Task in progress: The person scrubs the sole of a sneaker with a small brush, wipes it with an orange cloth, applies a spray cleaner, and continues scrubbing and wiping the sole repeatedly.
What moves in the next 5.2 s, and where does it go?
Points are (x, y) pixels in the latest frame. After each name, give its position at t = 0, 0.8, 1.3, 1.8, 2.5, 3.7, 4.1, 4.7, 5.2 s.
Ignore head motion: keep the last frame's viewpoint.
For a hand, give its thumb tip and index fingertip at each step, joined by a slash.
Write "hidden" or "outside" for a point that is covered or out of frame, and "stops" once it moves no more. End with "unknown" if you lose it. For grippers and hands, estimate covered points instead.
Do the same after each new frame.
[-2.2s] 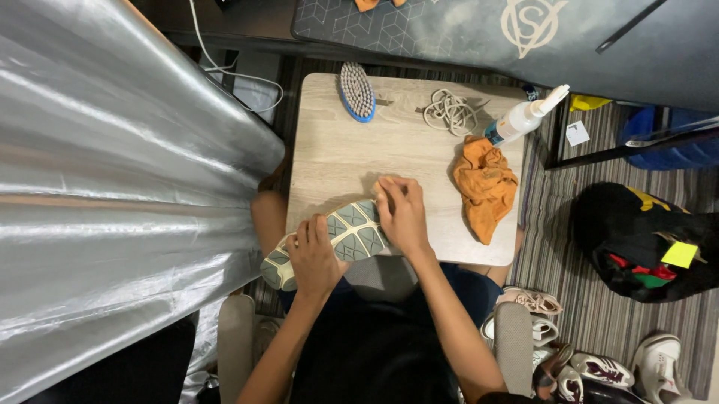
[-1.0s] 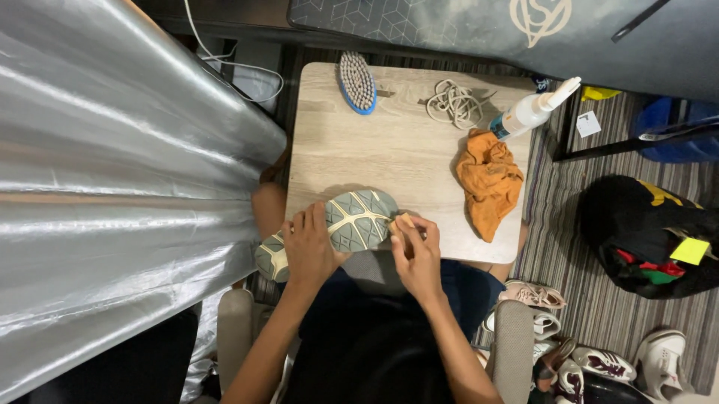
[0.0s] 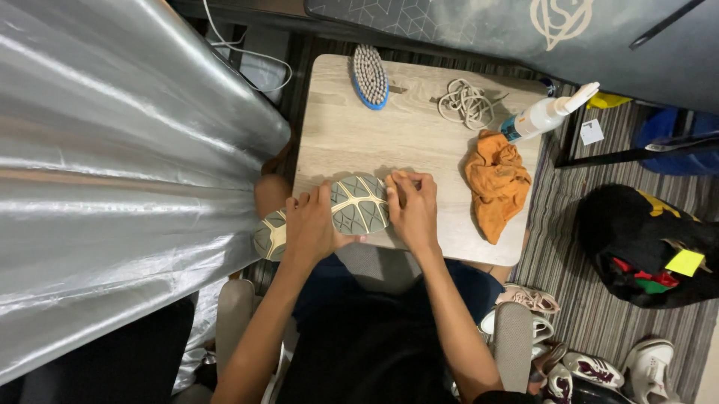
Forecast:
small wooden scrub brush: (397, 182) (395, 194) (399, 197) (399, 189) (394, 188) (390, 195) (379, 181) (408, 223) (423, 188)
left hand: (365, 246)/(329, 185) (360, 242)/(326, 187) (357, 243)/(328, 191) (354, 238)/(327, 191) (349, 224)/(326, 195) (351, 237)/(326, 200) (352, 238)/(327, 201) (343, 244)/(325, 202) (345, 243)/(327, 200)
right hand: (387, 190)/(392, 175) (390, 206)/(394, 191) (393, 212)/(397, 197) (391, 208)/(393, 191) (391, 211)/(392, 194) (389, 212)/(390, 196) (378, 185)/(381, 170) (401, 226)/(402, 219) (428, 172)/(429, 170)

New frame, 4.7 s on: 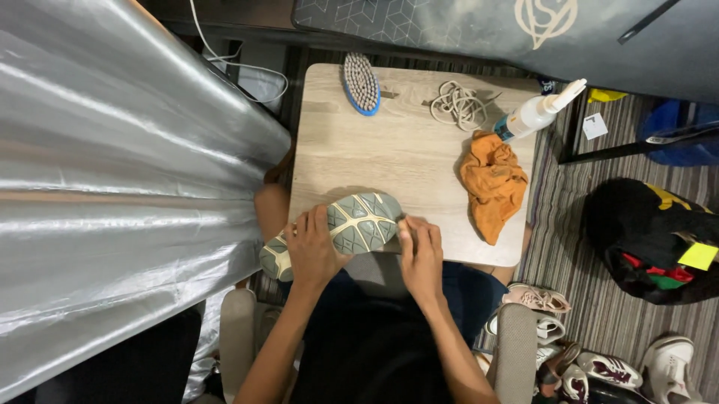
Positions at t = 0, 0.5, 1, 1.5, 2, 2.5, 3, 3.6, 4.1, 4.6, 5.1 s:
sneaker with grey and cream sole: (331, 232) (333, 232) (332, 231) (336, 242) (332, 228) (330, 230) (332, 229) (349, 227) (378, 231) (387, 217) (392, 233)
small wooden scrub brush: (404, 228) (419, 193) (439, 172) stops
orange cloth: (493, 183) (493, 183) (493, 183) (483, 207) (393, 223) (389, 227) (417, 212) (421, 226) (469, 230) (455, 218) (476, 234)
left hand: (346, 249)/(326, 208) (348, 249)/(328, 206) (346, 253)/(319, 208) (353, 272)/(318, 211) (345, 257)/(335, 198) (350, 254)/(333, 201) (350, 250)/(321, 203) (368, 249)/(330, 196) (391, 253)/(355, 198) (403, 252)/(361, 194) (407, 254)/(362, 206)
right hand: (402, 230)/(404, 222) (428, 175)/(429, 173) (474, 171)/(481, 164) (488, 200)/(496, 195) (379, 217)/(383, 186) (372, 184)/(381, 196) (441, 171)/(428, 179) (394, 231)/(418, 191) (448, 217)/(456, 212) (411, 264)/(431, 221) (480, 213)/(481, 207)

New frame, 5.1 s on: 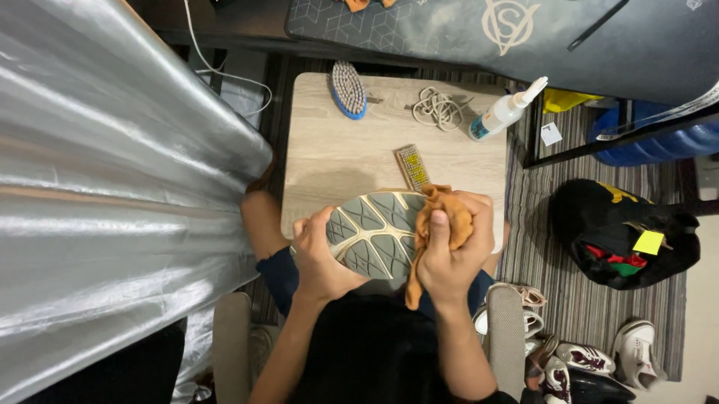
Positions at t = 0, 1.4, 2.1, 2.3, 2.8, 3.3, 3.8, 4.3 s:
sneaker with grey and cream sole: (366, 236) (356, 263) stops
orange cloth: (440, 227) (436, 251) (444, 236) (448, 234) (440, 241) (437, 238) (437, 235) (434, 244)
left hand: (382, 256)/(337, 211) (371, 270)/(349, 227) (368, 261)/(350, 224) (371, 256)/(354, 223) (365, 252)/(353, 220) (363, 261)/(348, 224) stops
right hand: (444, 209)/(444, 204) (423, 268)/(418, 233) (429, 234)/(424, 221) (440, 219)/(438, 215) (436, 248)/(433, 235) (419, 234)/(421, 226) (426, 234)/(425, 223) (428, 249)/(427, 237)

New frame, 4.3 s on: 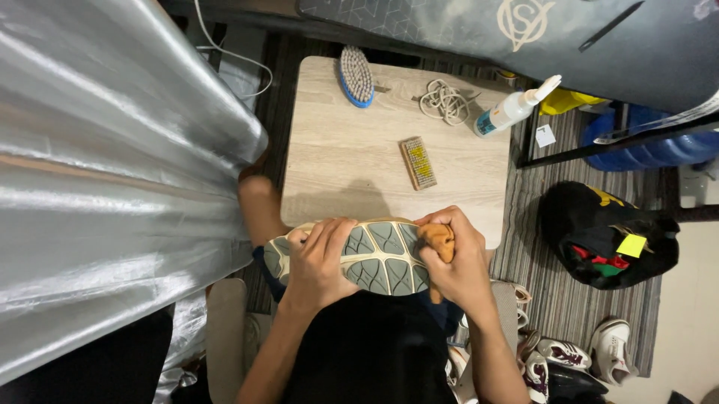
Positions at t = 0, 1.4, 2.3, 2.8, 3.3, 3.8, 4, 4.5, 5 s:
sneaker with grey and cream sole: (359, 256) (371, 251) (386, 259) (362, 236) (360, 235) (358, 233) (359, 234) (351, 222) (337, 214)
orange cloth: (437, 242) (470, 250) (454, 290) (443, 226) (440, 237) (434, 235) (426, 225) (432, 262) (468, 196)
left hand: (368, 254)/(357, 221) (366, 243)/(339, 212) (370, 247)/(355, 216) (376, 240)/(350, 201) (376, 233)/(345, 207) (367, 232)/(350, 201) (371, 232)/(356, 203) (366, 234)/(341, 194) (355, 227)/(334, 184)
right hand: (430, 247)/(430, 235) (511, 244)/(495, 221) (454, 230)/(430, 230) (439, 222)/(439, 213) (436, 239)/(438, 228) (430, 232)/(428, 223) (423, 218)/(421, 210) (444, 231)/(437, 228) (457, 198)/(472, 178)

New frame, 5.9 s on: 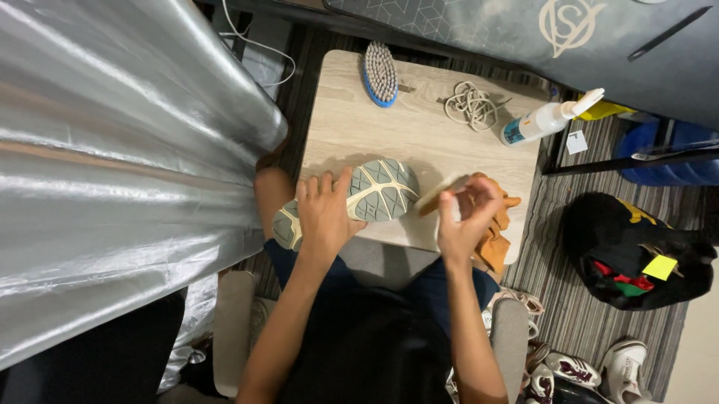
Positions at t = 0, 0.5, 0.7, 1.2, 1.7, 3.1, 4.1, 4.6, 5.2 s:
small wooden scrub brush: (440, 194) (378, 151) (376, 153) (376, 152) (438, 179) (444, 173) stops
white spray bottle with blue label: (543, 121) (543, 121) (543, 121) (543, 121) (543, 121) (506, 206) (411, 244) (420, 256) (426, 261)
left hand: (362, 227)/(346, 168) (364, 225)/(346, 176) (360, 217)/(343, 171) (354, 214)/(341, 175) (359, 220)/(343, 174) stops
right hand: (441, 191)/(479, 180) (371, 156)/(386, 140) (370, 160)/(383, 145) (369, 157)/(381, 143) (461, 169)/(459, 160) (514, 216)/(531, 151) (392, 223)/(396, 191) (399, 240)/(403, 205) (410, 246)/(420, 220)

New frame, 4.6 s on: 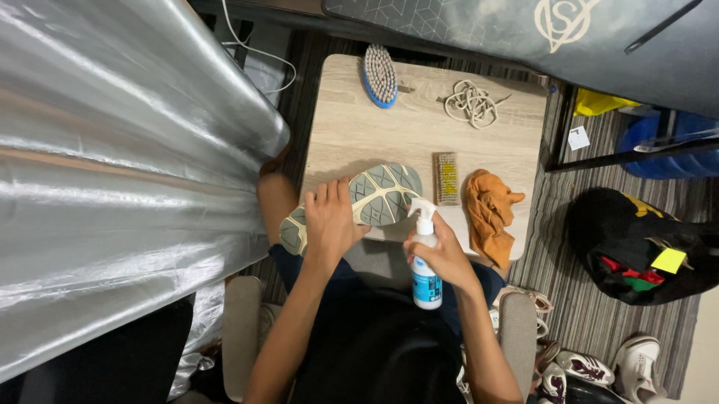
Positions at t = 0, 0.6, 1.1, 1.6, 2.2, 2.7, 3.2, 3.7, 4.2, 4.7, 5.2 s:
small wooden scrub brush: (446, 178) (446, 178) (446, 178) (446, 178) (455, 187) (398, 204) (395, 192) (393, 194) (378, 166) (392, 205) (389, 188)
white spray bottle with blue label: (426, 261) (432, 265) (507, 138) (502, 144) stops
left hand: (366, 227)/(346, 181) (364, 228)/(343, 181) (370, 229)/(345, 176) (371, 223)/(345, 179) (368, 229)/(344, 184) (365, 232)/(344, 185) (366, 230)/(344, 190) (367, 227)/(340, 191) (364, 217)/(341, 190) (356, 212)/(342, 190) (363, 219)/(340, 188)
right hand: (405, 246)/(407, 211) (416, 252)/(424, 225) (496, 116)/(537, 103) (456, 161)/(530, 161) (447, 203)/(484, 190) (384, 209)/(401, 197) (386, 199)/(395, 184) (386, 204)/(393, 186) (372, 171)/(379, 154) (387, 211)/(392, 193) (383, 196)/(390, 181)

